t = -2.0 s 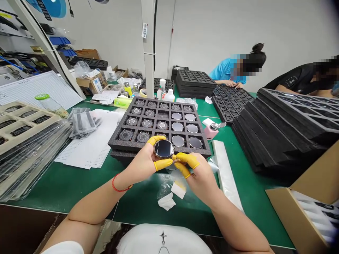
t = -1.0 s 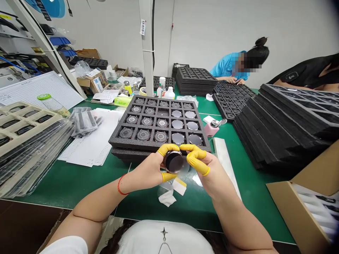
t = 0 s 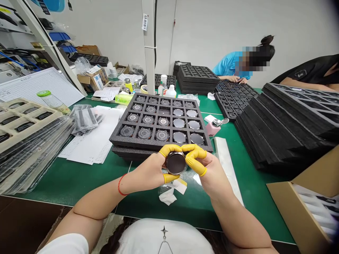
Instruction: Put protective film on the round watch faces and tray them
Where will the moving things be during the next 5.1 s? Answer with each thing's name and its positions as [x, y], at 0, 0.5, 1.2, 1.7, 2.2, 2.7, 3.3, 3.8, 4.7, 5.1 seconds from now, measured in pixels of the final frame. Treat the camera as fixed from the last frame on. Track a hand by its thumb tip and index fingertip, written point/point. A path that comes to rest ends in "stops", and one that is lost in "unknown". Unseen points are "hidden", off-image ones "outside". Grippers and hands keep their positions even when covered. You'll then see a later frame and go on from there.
round watch face: [176, 163] [175, 163] [176, 163] [175, 164] [175, 164] [176, 161] [176, 161] [188, 116] [169, 112] [164, 111]
clear film backing sheet: hidden hidden hidden hidden hidden hidden hidden [147, 158] [66, 194] [83, 187]
round protective film: [176, 163] [176, 163] [176, 163] [175, 164] [175, 164] [176, 161] [176, 161] [188, 116] hidden hidden
left hand: [181, 177]/[183, 153] [180, 177]/[182, 153] [181, 179]/[183, 153] [180, 179]/[182, 154] [181, 179]/[182, 155] [181, 177]/[182, 154] [181, 178]/[181, 153] [152, 161]/[154, 143] [69, 159]/[75, 136] [82, 151]/[104, 135]
right hand: [184, 158]/[184, 159] [184, 159]/[184, 159] [184, 159]/[184, 161] [183, 160]/[184, 161] [183, 160]/[185, 162] [173, 165]/[176, 153] [187, 146]/[179, 160] [185, 113]/[183, 107] [164, 111]/[166, 108] [161, 122]/[166, 121]

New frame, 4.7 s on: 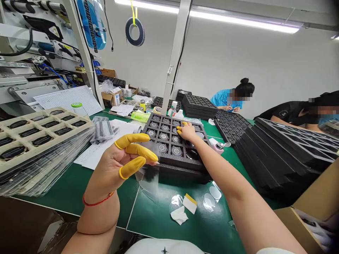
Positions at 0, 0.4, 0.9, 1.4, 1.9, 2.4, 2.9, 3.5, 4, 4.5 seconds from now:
round watch face: [176, 139] [177, 140] [189, 147] [193, 173] [193, 178] [193, 197] [193, 203] [194, 207] [192, 208] [192, 210]
clear film backing sheet: [148, 180] [151, 178] [182, 182] [182, 199] [180, 202] [177, 213] [177, 217] [177, 220] [176, 219] [173, 222]
left hand: [150, 156]/[150, 142] [156, 152]/[161, 144] [195, 165]/[189, 154] [198, 188]/[198, 168] [196, 199]/[199, 175] [188, 223]/[200, 205] [184, 233]/[193, 220] [186, 238]/[199, 219] [179, 232]/[210, 223] [174, 232]/[208, 228]
right hand: [178, 130]/[178, 128] [175, 140]/[178, 139] [190, 149]/[189, 145] [200, 171]/[194, 163] [200, 177]/[200, 167] [195, 196]/[196, 204] [193, 203]/[199, 214] [196, 209]/[198, 219] [199, 217]/[200, 224] [200, 226]/[199, 236]

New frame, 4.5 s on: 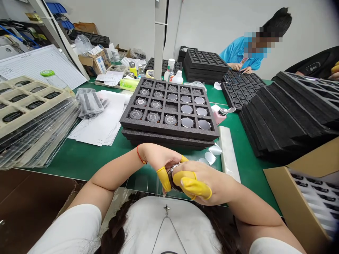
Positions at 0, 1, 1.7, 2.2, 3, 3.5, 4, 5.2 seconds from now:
round watch face: [176, 176] hidden [139, 153] [177, 139] [181, 135] [187, 141] [188, 140] [184, 132]
small white wiping cloth: [174, 178] [174, 178] [170, 168] [238, 110] [183, 133] [192, 133] [200, 144] [195, 140]
clear film backing sheet: [155, 187] hidden [138, 181] [171, 166] [171, 164] [177, 165] [178, 163] [178, 158]
right hand: [182, 190]/[180, 198] [179, 155]/[173, 146] [168, 180]/[166, 179] [235, 109]/[230, 108] [186, 142]/[178, 133] [192, 142]/[184, 136] [203, 147]/[195, 151] [198, 145]/[191, 143]

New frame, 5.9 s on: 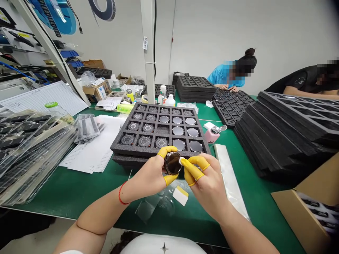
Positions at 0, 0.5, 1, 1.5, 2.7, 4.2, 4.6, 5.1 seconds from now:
round watch face: [173, 163] [173, 163] [173, 165] [171, 158] [168, 154] [174, 168] [177, 171] [176, 172]
small white wiping cloth: [182, 161] [182, 168] [181, 161] [175, 173] hidden hidden hidden hidden
clear film backing sheet: [165, 195] [165, 194] [164, 196] [163, 193] [171, 179] [168, 198] [170, 199] [170, 201]
round protective film: hidden hidden hidden hidden hidden [184, 175] [177, 171] [177, 172]
left hand: [178, 175]/[178, 153] [180, 176]/[178, 152] [179, 177]/[179, 154] [176, 171]/[174, 146] [177, 167]/[169, 143] [181, 184]/[182, 158] [182, 185]/[188, 159] [181, 186]/[188, 159]
right hand: [187, 166]/[182, 161] [187, 172]/[181, 169] [187, 168]/[181, 161] [181, 177]/[174, 174] [179, 170]/[181, 148] [193, 167]/[190, 164] [187, 165]/[183, 162] [186, 166]/[182, 158]

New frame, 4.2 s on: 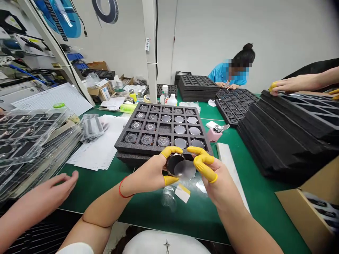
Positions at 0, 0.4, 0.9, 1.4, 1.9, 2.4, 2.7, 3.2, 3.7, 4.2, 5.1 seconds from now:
round watch face: [175, 164] [178, 168] [178, 168] [178, 169] [179, 169] [179, 169] [178, 170] [177, 168] [180, 170] stops
clear film backing sheet: [169, 193] [171, 194] [171, 195] [171, 195] [171, 196] [171, 196] [170, 196] [170, 196] [171, 200] stops
round protective film: [185, 171] [179, 167] [178, 168] [179, 169] [179, 169] [179, 169] [178, 170] [177, 168] [180, 170] stops
left hand: [182, 180]/[184, 156] [183, 181]/[189, 156] [182, 182]/[189, 156] [183, 184]/[188, 157] [183, 185]/[188, 157] [184, 184]/[189, 156] [183, 185]/[189, 157] [183, 182]/[185, 159] [187, 185]/[189, 161] [183, 180]/[182, 156] [184, 181]/[183, 159]
right hand: [194, 163]/[191, 161] [187, 162]/[184, 159] [187, 162]/[183, 155] [188, 162]/[184, 158] [188, 163]/[184, 160] [188, 164]/[185, 161] [187, 164]/[186, 164] [182, 167]/[183, 154] [180, 164]/[176, 170] [178, 167]/[174, 161] [181, 167]/[174, 162]

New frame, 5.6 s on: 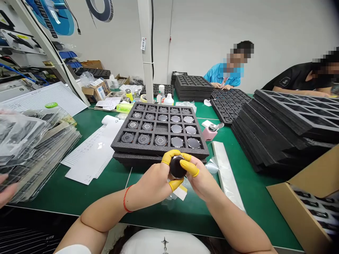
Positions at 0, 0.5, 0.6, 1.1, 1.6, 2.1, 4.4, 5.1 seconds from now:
round watch face: [178, 167] [179, 168] [178, 167] [176, 164] [180, 124] [161, 128] stops
round watch face: [147, 126] [147, 126] [147, 126] [147, 126] [147, 126] [147, 126] [159, 177] hidden
clear film backing sheet: [170, 198] [171, 198] [170, 197] [168, 195] [145, 184] [82, 173] hidden hidden
round protective film: [178, 167] [179, 168] [178, 167] [176, 163] [181, 124] hidden hidden hidden
left hand: [183, 180]/[181, 157] [183, 181]/[183, 159] [183, 180]/[182, 157] [179, 174]/[177, 151] [152, 176]/[154, 173] [75, 153]/[64, 128] unknown
right hand: [178, 161]/[173, 162] [180, 155]/[175, 162] [184, 152]/[177, 160] [179, 158]/[173, 156] [175, 124]/[177, 118] [162, 126]/[161, 125] [171, 179]/[158, 172] [179, 176]/[176, 176]

